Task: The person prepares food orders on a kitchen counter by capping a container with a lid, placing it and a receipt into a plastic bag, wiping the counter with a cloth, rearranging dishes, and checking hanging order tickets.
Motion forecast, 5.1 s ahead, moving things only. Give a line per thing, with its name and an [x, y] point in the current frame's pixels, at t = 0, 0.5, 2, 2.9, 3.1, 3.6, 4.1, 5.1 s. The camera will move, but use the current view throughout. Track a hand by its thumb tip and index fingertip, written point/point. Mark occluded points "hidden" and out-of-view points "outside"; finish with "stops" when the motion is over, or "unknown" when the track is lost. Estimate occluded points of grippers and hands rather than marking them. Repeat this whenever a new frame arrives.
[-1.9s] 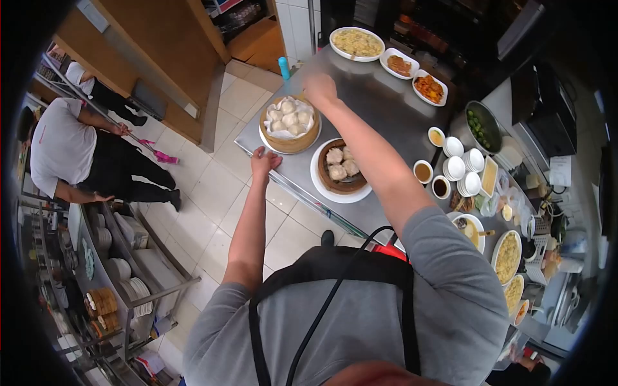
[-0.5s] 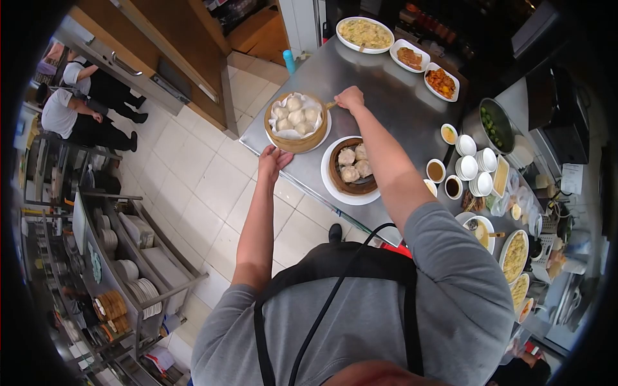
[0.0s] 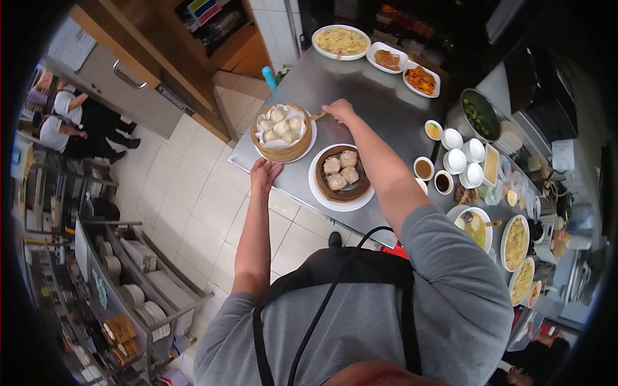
light bamboo steamer of white dumplings on a plate: [283, 132] [307, 101] stops
green cloth: hidden [490, 269] [490, 269] [490, 269] [490, 269] [467, 286] [501, 208] [500, 254]
wooden clothespin: [319, 116] [338, 88] stops
left hand: [268, 161]/[268, 157] [293, 128]/[296, 124] [377, 271]/[373, 269] [342, 260]/[339, 262] [336, 259]/[332, 260] [356, 256]/[356, 255] [315, 285]/[309, 286] [331, 255]/[331, 255]
right hand: [324, 109]/[330, 112] [438, 149]/[435, 143] unknown

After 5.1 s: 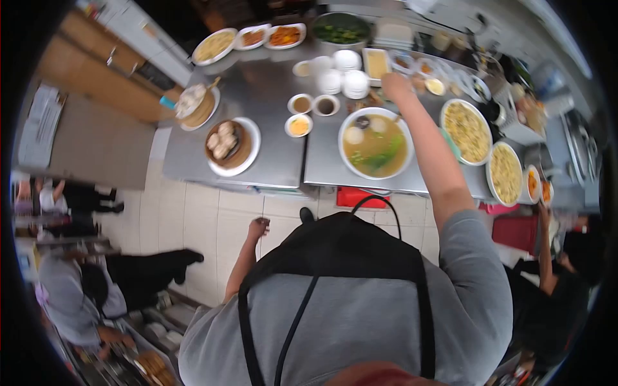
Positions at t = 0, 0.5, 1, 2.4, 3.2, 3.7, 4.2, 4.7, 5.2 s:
dark bamboo steamer of siomai on a plate: [229, 144] [229, 144] [228, 143] [251, 89] stops
green cloth: [450, 145] [450, 145] [450, 145] [450, 145] [450, 145] [450, 145] [431, 149] [409, 120] [419, 182]
wooden clothespin: hidden hidden [276, 112] [271, 65] stops
left hand: [267, 220]/[269, 221] [205, 180]/[207, 178] [213, 165]/[213, 162] [276, 115]/[275, 113] unknown
right hand: [385, 84]/[389, 86] [381, 79]/[387, 76] [266, 101]/[271, 103] [506, 1]/outside unknown

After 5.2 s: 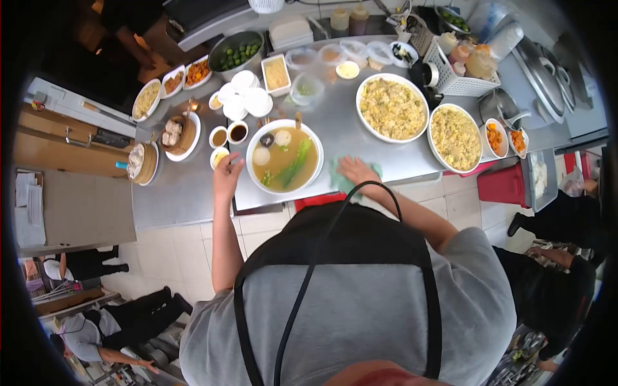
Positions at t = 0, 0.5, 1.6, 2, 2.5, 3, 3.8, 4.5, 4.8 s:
green cloth: [351, 175] [389, 162] [365, 151] stops
printed order ticket: hidden hidden outside outside outside outside [263, 13] [272, 25] [265, 28]
left hand: [243, 162]/[239, 156] [244, 150]/[250, 149] outside outside outside [238, 126]/[229, 118] [247, 38]/[251, 35] [241, 24]/[241, 13] [232, 29]/[230, 17]
right hand: [351, 179]/[341, 170] [368, 177]/[367, 157] [374, 167]/[369, 150] [410, 132]/[402, 119] outside outside [288, 13]/[287, 5] [297, 31]/[296, 16] [284, 29]/[273, 8]

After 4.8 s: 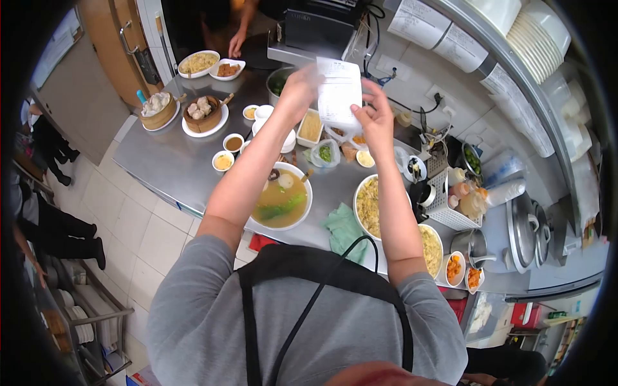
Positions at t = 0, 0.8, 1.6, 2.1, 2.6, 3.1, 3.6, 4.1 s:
wooden clothespin: [307, 175] [307, 175] [307, 175] [307, 175] [306, 176] [320, 174] [333, 173] [333, 173]
printed order ticket: [340, 93] hidden outside hidden hidden hidden hidden hidden
left hand: [321, 76]/[325, 66] [200, 108]/[205, 99] [205, 115]/[212, 108] unknown

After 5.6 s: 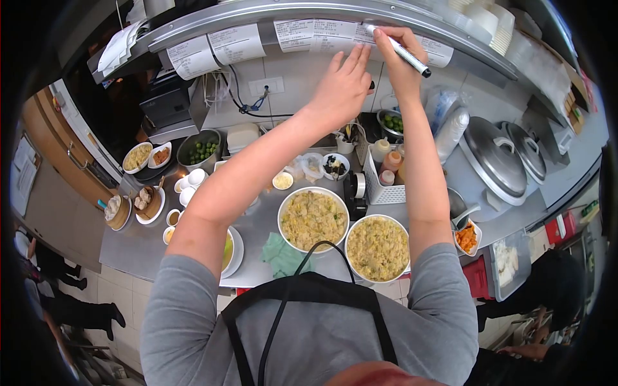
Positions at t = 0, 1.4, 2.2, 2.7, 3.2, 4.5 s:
white marker pen: [398, 49] [353, 186] [344, 132] hidden hidden hidden
left hand: [369, 91]/[361, 78] [329, 203]/[318, 200] [285, 257]/[287, 257] [289, 275]/[291, 274] [242, 322]/[244, 320] [245, 335]/[242, 332]
right hand: [380, 34]/[381, 32] [336, 183]/[342, 192] [348, 132]/[355, 132] [368, 142]/[371, 136] [299, 307]/[298, 305] [390, 268]/[383, 265]

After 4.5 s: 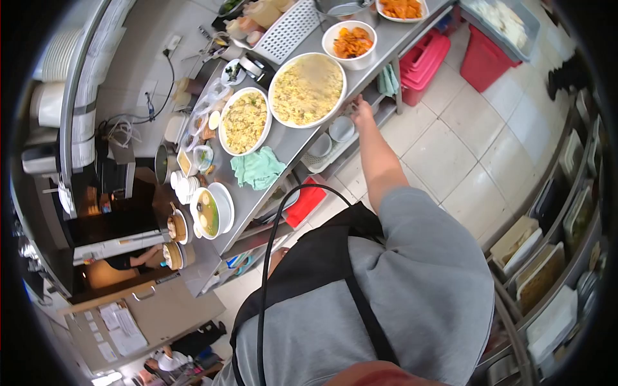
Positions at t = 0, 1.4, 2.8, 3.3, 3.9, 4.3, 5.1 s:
green cloth: [257, 168] [257, 168] [257, 168] [257, 168] [257, 168] [257, 168] [234, 168]
round white bowl of orange food: [351, 43] [351, 43] [351, 43] [351, 43] [361, 42] [299, 59] [226, 207]
metal serving spoon: [351, 104] [196, 197] [191, 190] stops
left hand: [290, 255]/[287, 255] [218, 254]/[216, 250] [194, 228]/[203, 217] [196, 227]/[204, 215] [183, 178]/[181, 173] [245, 135]/[247, 120] [200, 227]/[209, 213]
right hand: [360, 95]/[353, 98] [184, 194]/[186, 190] [207, 198]/[214, 193] [207, 183]/[210, 168] [384, 40]/[394, 45] [327, 44]/[325, 45] [223, 170]/[222, 169]

